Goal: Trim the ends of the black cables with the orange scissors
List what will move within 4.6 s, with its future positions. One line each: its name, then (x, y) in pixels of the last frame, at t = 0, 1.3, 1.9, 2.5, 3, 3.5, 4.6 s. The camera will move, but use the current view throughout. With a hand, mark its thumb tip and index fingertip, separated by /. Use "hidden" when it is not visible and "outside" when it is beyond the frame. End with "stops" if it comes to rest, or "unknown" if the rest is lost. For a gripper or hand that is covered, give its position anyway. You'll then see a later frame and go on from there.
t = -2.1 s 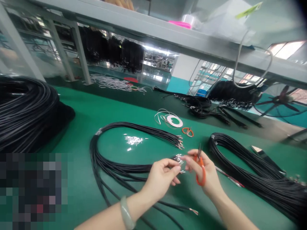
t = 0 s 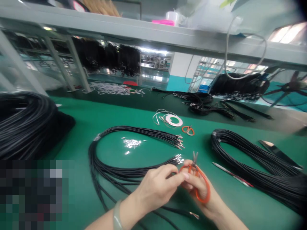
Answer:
orange-handled scissors: (200, 180) (198, 189) (198, 189) (197, 188) (211, 172) (191, 183) (199, 171)
black cable with stripped end: (132, 183) (132, 182) (132, 179) (132, 179) (131, 180) (145, 180) hidden
black cable with stripped end: hidden (173, 204) (173, 204) (173, 204) (173, 204) (165, 182) (172, 181)
left hand: (175, 179)/(187, 177) (175, 169)/(179, 171) (175, 169)/(179, 173) (175, 170)/(179, 175) (177, 178)/(178, 182) (140, 148)/(142, 149) (165, 206)/(165, 214)
right hand: (185, 173)/(185, 165) (184, 191)/(177, 186) (186, 187)/(180, 191) (184, 190)/(181, 190) (213, 161)/(197, 167) (178, 185)/(180, 178) (188, 172)/(190, 164)

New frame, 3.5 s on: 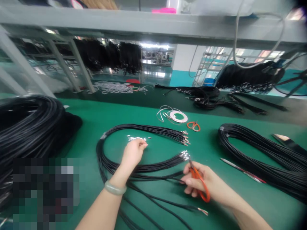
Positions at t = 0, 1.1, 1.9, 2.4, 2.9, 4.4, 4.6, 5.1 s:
orange-handled scissors: (198, 180) (205, 168) (198, 178) (203, 166) (209, 176) (200, 189) (206, 174) (193, 166)
black cable with stripped end: (170, 180) (178, 178) (181, 176) (183, 167) (180, 172) (180, 173) (180, 169) (167, 167)
left hand: (144, 146)/(146, 147) (172, 203)/(172, 210) (176, 180)/(182, 179) (184, 170)/(189, 169) (189, 169)/(186, 167) (189, 173)/(187, 179) (189, 170)/(185, 173) (180, 165)/(176, 169)
right hand: (184, 182)/(186, 175) (194, 169)/(196, 160) (194, 177)/(188, 172) (194, 165)/(196, 156) (196, 171)/(193, 163) (186, 191)/(189, 186) (189, 175)/(190, 169) (177, 161)/(184, 155)

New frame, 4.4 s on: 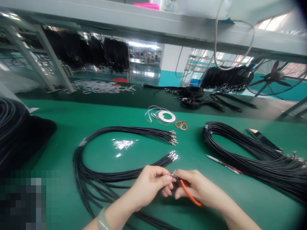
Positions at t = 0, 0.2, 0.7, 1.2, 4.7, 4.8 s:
orange-handled scissors: (188, 191) (193, 176) (180, 168) (180, 168) (195, 172) (185, 163)
black cable with stripped end: (168, 177) (168, 173) (157, 171) (160, 172) (158, 174) (155, 168)
left hand: (176, 176)/(175, 182) (176, 173)/(173, 176) (167, 170)/(164, 173) (166, 169)/(169, 177) (164, 176)/(164, 173) (164, 168)/(162, 167)
right hand: (175, 195)/(177, 189) (177, 179)/(178, 172) (165, 165)/(172, 158) (169, 163)/(175, 156) (176, 176)/(178, 163) (174, 160)/(180, 151)

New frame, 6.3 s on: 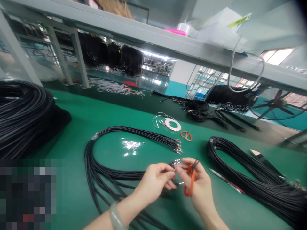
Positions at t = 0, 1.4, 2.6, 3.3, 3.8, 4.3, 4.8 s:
orange-handled scissors: (190, 178) (193, 178) (195, 189) (197, 188) (182, 188) (179, 201) outside
black cable with stripped end: (169, 171) (171, 172) (170, 172) (166, 167) (145, 187) stops
black cable with stripped end: hidden hidden hidden (166, 182) (166, 182) (149, 204) (160, 229)
left hand: (175, 173)/(176, 176) (176, 174)/(177, 174) (174, 172)/(176, 175) (168, 165)/(169, 169) (132, 144)/(134, 147) (130, 148)/(132, 143) (145, 153)/(149, 151)
right hand: (179, 168)/(183, 161) (180, 168)/(182, 162) (182, 187)/(178, 194) (186, 190)/(184, 192) (175, 180)/(169, 176) (181, 197)/(171, 202) outside/(181, 228)

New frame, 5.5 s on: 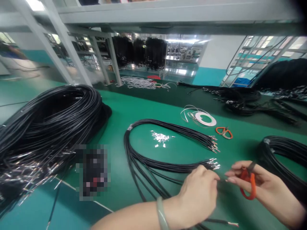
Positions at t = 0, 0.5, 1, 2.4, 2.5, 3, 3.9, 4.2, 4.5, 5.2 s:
orange-handled scissors: (249, 181) (241, 190) (232, 194) (251, 182) (252, 183) (258, 178) (233, 169) (180, 141) (197, 141) (194, 138)
black cable with stripped end: (218, 180) (202, 165) (210, 171) (212, 170) (213, 170) (217, 184) (216, 177) (213, 183) (202, 165) (182, 185)
left hand: (217, 184)/(221, 181) (215, 165)/(214, 165) (222, 173)/(218, 173) (225, 171)/(218, 175) (226, 171)/(219, 177) (231, 187)/(224, 193) (227, 180)/(222, 184) (218, 184)/(224, 190) (206, 164)/(213, 172) (221, 200)/(226, 203)
right hand: (231, 179)/(234, 168) (226, 179)/(219, 176) (214, 183)/(219, 184) (225, 169)/(232, 164) (225, 170)/(233, 165) (233, 169)/(236, 162) (213, 161)/(219, 157) (170, 143)/(172, 136) (181, 138)/(183, 134) (191, 137)/(190, 135)

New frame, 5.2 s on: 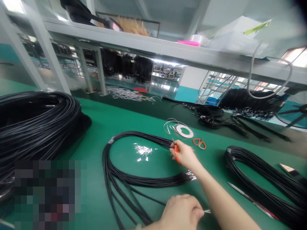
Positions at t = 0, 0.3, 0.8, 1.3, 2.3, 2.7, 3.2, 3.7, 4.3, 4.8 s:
orange-handled scissors: (176, 152) (179, 153) (160, 160) (233, 187) (199, 141) (221, 188) (221, 189) (219, 189) (223, 192) (220, 191)
black cable with stripped end: (166, 204) (163, 204) (161, 204) (164, 196) (156, 195) (161, 195) stops
left hand: (201, 215)/(205, 218) (202, 221)/(205, 220) (202, 224)/(205, 223) (200, 198)/(202, 208) (192, 179)/(190, 186) (199, 184)/(196, 190) (198, 184)/(196, 195) (198, 185)/(196, 196) (200, 189)/(199, 198) (198, 187)/(198, 195)
right hand: (174, 151)/(173, 149) (181, 152)/(178, 150) (162, 156)/(158, 153) (236, 185)/(227, 179) (191, 137)/(190, 135) (202, 180)/(204, 173) (203, 183)/(203, 172) (202, 184)/(201, 173) (204, 188)/(205, 175) (203, 185)/(203, 173)

